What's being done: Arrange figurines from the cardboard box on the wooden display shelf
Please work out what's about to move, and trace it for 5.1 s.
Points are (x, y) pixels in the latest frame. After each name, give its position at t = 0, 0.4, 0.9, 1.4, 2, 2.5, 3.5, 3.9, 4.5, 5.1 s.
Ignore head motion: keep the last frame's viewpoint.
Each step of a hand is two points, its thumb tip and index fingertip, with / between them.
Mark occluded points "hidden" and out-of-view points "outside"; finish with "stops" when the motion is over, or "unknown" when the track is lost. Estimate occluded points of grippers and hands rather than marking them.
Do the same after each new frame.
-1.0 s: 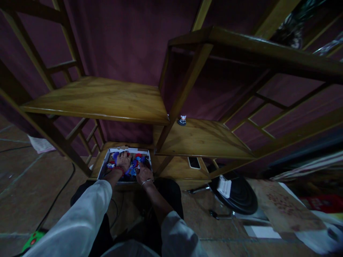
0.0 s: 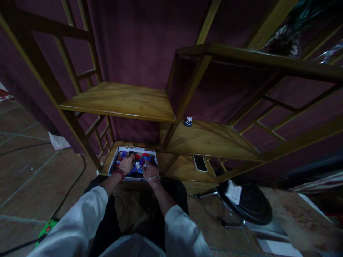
round black figurine base: (132, 157) (132, 162) (136, 167) (136, 167) (140, 168) (140, 165) (137, 164) (134, 162) (133, 162) (133, 165)
left hand: (133, 163)/(134, 160) (132, 163)/(135, 160) (135, 167)/(139, 163) (133, 167)/(138, 160) (135, 170)/(140, 159) (135, 166)/(141, 157) (134, 165)/(138, 159) (134, 163)/(137, 158) (137, 164)/(136, 157) (132, 162)/(133, 162)

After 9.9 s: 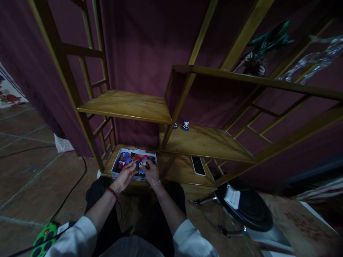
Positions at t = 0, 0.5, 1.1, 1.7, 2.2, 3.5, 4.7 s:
left hand: (136, 165)/(137, 162) (137, 165)/(139, 161) (139, 167)/(139, 160) (141, 170)/(141, 161) (141, 172)/(141, 162) (142, 173)/(141, 161) (141, 169)/(143, 163)

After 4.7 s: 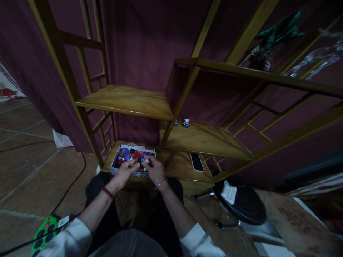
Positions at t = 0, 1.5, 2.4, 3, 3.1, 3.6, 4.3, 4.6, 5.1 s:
left hand: (141, 165)/(143, 159) (139, 165)/(139, 166) (139, 167)/(141, 159) stops

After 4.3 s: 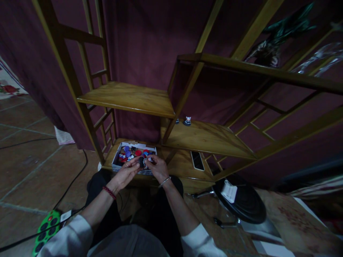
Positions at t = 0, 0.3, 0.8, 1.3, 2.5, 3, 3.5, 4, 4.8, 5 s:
left hand: (140, 164)/(142, 157) (140, 165)/(142, 157) (140, 166)/(142, 157) (140, 166)/(142, 157) (140, 166)/(142, 160) (140, 167)/(141, 159) (142, 167)/(143, 158) (145, 169)/(144, 158) stops

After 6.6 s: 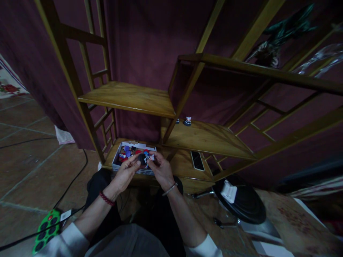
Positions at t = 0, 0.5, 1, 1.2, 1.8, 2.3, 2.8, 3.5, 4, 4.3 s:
left hand: (141, 162)/(144, 153) (140, 161)/(143, 155) (140, 160)/(142, 157) (140, 159)/(143, 160) stops

